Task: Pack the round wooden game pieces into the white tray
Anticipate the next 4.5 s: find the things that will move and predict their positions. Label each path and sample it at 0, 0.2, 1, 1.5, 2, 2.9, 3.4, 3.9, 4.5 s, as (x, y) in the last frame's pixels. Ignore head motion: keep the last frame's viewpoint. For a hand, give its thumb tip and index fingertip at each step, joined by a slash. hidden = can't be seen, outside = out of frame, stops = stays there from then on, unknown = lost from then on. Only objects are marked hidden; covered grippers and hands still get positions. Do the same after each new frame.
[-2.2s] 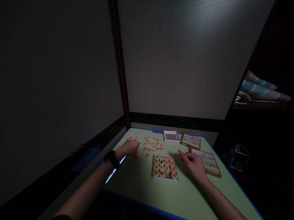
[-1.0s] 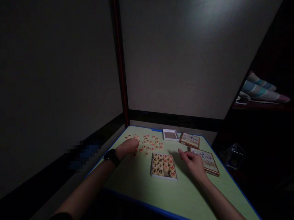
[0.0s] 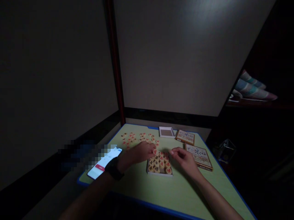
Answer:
round wooden chess piece: (155, 152) (167, 152) (167, 156) hidden hidden hidden hidden (163, 170) (163, 170)
left hand: (154, 154)/(153, 153) (166, 155)/(165, 156) (167, 154)/(163, 160) (155, 139)/(154, 149) (156, 143)/(154, 153) (151, 138)/(151, 148) (144, 138)/(142, 147) (136, 149)/(140, 145) (153, 157)/(155, 157)
right hand: (170, 151)/(170, 155) (167, 154)/(167, 150) (167, 156)/(164, 155) (162, 169)/(162, 167) (163, 171)/(161, 174) (165, 167)/(165, 172) (165, 167)/(166, 172) (169, 156)/(167, 160) (172, 152)/(170, 159)

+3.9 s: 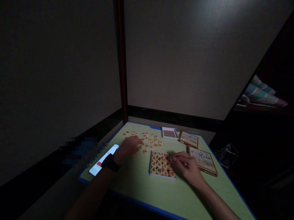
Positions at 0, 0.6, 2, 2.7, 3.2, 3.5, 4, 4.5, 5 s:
empty white tray: (170, 133) (170, 133) (170, 133) (167, 135) (158, 137) (157, 136) (150, 134) (158, 134) (160, 134)
left hand: (138, 148)/(142, 145) (156, 158)/(158, 158) (150, 148)/(149, 148) (150, 150)/(149, 147) (146, 143)/(147, 144) (149, 147)/(151, 147) (159, 151)/(160, 150) (163, 160)/(162, 163) (165, 172)/(161, 177)
right hand: (173, 158)/(171, 163) (176, 155)/(174, 161) (170, 145)/(165, 144) (167, 142)/(163, 141) (158, 144)/(153, 144) (159, 143)/(154, 143) (155, 141)/(150, 141) (161, 140)/(156, 139) (129, 155)/(126, 152)

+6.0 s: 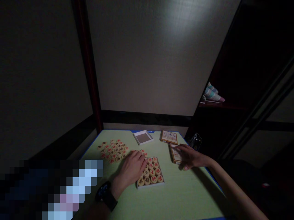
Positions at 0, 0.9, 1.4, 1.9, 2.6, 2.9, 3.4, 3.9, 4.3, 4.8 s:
empty white tray: (143, 137) (143, 137) (143, 137) (143, 137) (143, 137) (143, 137) (144, 137) (143, 131) (150, 165) (152, 165)
printed brown box lid: (169, 137) (166, 135) (160, 156) (148, 173) (149, 176) (149, 177) (152, 163) (158, 143) (160, 137) (160, 137)
left hand: (147, 160)/(146, 162) (141, 152)/(142, 155) (145, 152)/(145, 154) (137, 150)/(138, 155) (148, 163)/(151, 159) (148, 163)/(151, 160) (144, 145)/(146, 143) (139, 140)/(140, 142) (138, 179)/(145, 179) (142, 182)/(147, 181)
right hand: (185, 171)/(175, 148) (163, 140)/(162, 128) (159, 177)/(153, 146) (146, 200)/(138, 164) (149, 203)/(142, 166) (149, 201)/(144, 168) (151, 179)/(147, 163) (157, 151)/(149, 145) (159, 145)/(153, 139) (152, 140)/(153, 134)

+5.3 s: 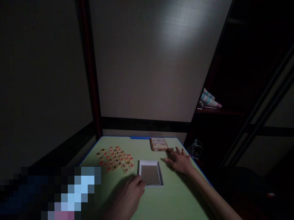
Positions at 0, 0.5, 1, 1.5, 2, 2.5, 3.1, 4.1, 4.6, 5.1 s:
empty white tray: (150, 174) (152, 173) (154, 176) (151, 173) (151, 173) (151, 173) (151, 173) (151, 173) (151, 173) (147, 180)
larger printed brown box lid: (180, 162) (180, 157) (179, 163) (175, 169) (179, 172) stops
bunch of small round wooden pieces: (115, 159) (115, 159) (115, 159) (108, 159) (107, 158) (108, 158) (108, 158) (117, 157) stops
right hand: (164, 157)/(168, 148) (179, 151)/(172, 144) (170, 160)/(171, 150) (166, 164)/(164, 158) (166, 165)/(165, 158) (167, 165)/(166, 158) (166, 163)/(165, 161) (130, 152)/(125, 153) (147, 154)/(144, 156) (151, 165)/(151, 170)

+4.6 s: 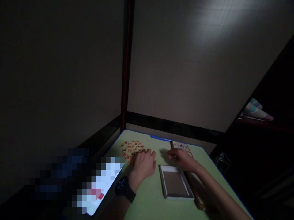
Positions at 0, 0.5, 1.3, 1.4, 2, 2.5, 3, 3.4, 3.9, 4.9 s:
empty white tray: (175, 183) (170, 186) (171, 189) stops
left hand: (154, 162)/(153, 158) (152, 159)/(151, 154) (134, 161)/(137, 161) (133, 161)/(136, 159) (133, 161)/(136, 160) (135, 160)/(138, 158) (136, 158)/(137, 156) (135, 156)/(138, 154) (129, 149)/(131, 149) (122, 146)/(125, 144)
right hand: (169, 157)/(165, 158) (174, 171)/(173, 176) stops

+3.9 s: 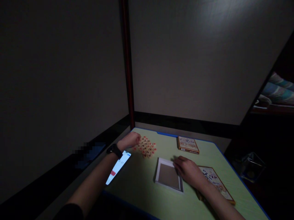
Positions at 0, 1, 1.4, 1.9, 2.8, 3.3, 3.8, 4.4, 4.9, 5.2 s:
left hand: (137, 142)/(138, 142) (132, 141)/(134, 139) (132, 142)/(133, 143) (134, 143)/(134, 143) (131, 145)/(133, 146) (138, 142)/(139, 143) (139, 141)/(140, 141) (174, 154)/(175, 153) (172, 155)/(172, 151) (175, 156)/(172, 151)
right hand: (176, 163)/(174, 166) (175, 163)/(175, 167) (176, 163)/(174, 165) (175, 163)/(174, 167) (175, 163)/(174, 166) (176, 163)/(174, 167) (174, 163)/(173, 166) (176, 153)/(174, 149) (177, 154)/(177, 148) (178, 153)/(179, 149)

